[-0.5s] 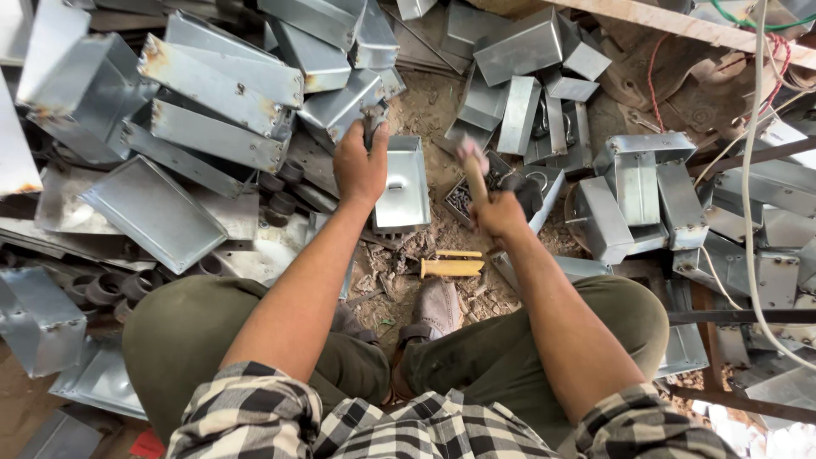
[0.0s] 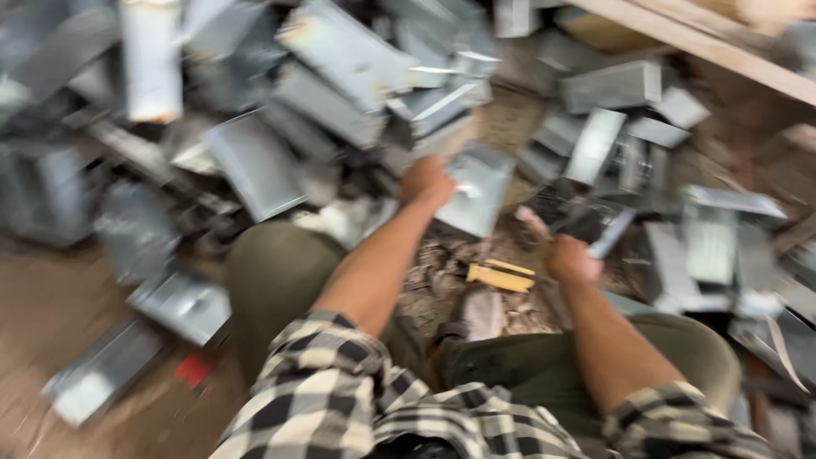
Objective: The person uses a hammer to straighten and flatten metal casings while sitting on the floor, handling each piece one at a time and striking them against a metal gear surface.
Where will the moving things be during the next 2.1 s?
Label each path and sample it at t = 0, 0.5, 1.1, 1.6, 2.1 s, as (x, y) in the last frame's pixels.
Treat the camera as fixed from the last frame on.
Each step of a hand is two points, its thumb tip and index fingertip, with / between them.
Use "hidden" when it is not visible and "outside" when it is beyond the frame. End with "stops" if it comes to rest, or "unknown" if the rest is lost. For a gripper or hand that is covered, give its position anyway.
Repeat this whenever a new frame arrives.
shallow metal casing with small handle: (474, 190) (220, 113) (165, 316) stops
small steel punch: (345, 123) (24, 118) (83, 372) (127, 341) (179, 409)
left hand: (455, 180)/(441, 168) (96, 108)/(45, 76) (107, 365)/(102, 384) (146, 337)/(136, 349) (198, 384)/(201, 397)
right hand: (547, 245)/(556, 242) (490, 210)/(499, 195) (466, 227)/(472, 209) (470, 236)/(471, 215) (457, 272)/(454, 252)

